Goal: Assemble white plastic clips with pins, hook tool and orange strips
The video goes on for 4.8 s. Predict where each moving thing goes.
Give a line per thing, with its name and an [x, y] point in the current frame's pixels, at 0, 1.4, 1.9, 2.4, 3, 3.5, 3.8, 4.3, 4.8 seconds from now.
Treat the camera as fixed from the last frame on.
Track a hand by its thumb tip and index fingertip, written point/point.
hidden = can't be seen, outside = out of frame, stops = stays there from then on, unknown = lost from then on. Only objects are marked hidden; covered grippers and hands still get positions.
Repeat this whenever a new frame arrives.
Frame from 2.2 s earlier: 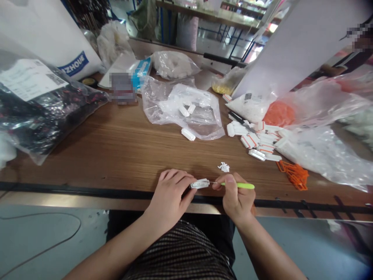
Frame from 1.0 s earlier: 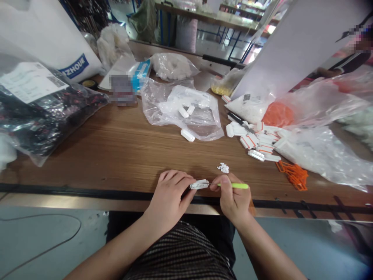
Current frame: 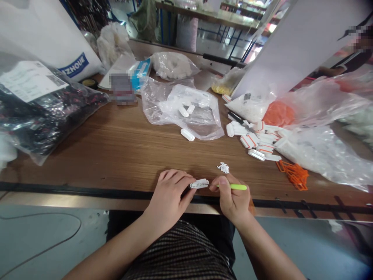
hook tool with green handle: [231, 186] [236, 186] [237, 186] [232, 188] [233, 187] [235, 185] [233, 186] [233, 185] [238, 186]
right hand: [220, 179]/[213, 189] [225, 176]/[215, 187] [226, 177]/[215, 188] [220, 180]/[214, 189] [222, 179]/[214, 188] [225, 176]/[216, 187] [223, 178]/[215, 188] [223, 176]/[215, 187] [228, 178]/[218, 189]

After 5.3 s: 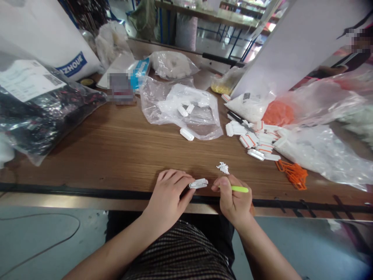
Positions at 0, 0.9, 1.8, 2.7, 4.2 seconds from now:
right hand: [221, 179]/[214, 189] [230, 176]/[218, 186] [224, 175]/[216, 186] [222, 177]/[214, 187] [220, 177]/[214, 187]

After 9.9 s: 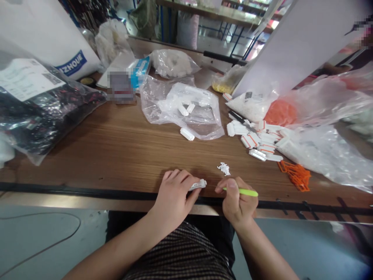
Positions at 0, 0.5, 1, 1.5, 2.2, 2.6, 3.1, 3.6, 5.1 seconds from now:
white plastic clip: [198, 184] [197, 184] [198, 184] [198, 184] [197, 185] [197, 184] [186, 173] [194, 179] [199, 182]
hook tool with green handle: [239, 191] [238, 190] [236, 189] [243, 188] [243, 173] stops
orange plastic strip: hidden hidden hidden hidden hidden hidden hidden [269, 180] [205, 183]
left hand: [199, 187]/[201, 184] [199, 186]/[201, 184] [199, 187]/[201, 185] [199, 187]/[202, 184] [197, 187]/[200, 185] [197, 188]/[197, 182] [187, 176]/[188, 169] [192, 177]/[196, 173] [201, 190]/[200, 178]
right hand: [228, 181]/[218, 191] [227, 180]/[218, 190] [225, 179]/[216, 188] [233, 179]/[220, 186] [234, 174]/[233, 164] [282, 167]/[280, 167] [284, 168]/[281, 169] [276, 182]/[275, 186] [207, 191]/[207, 193]

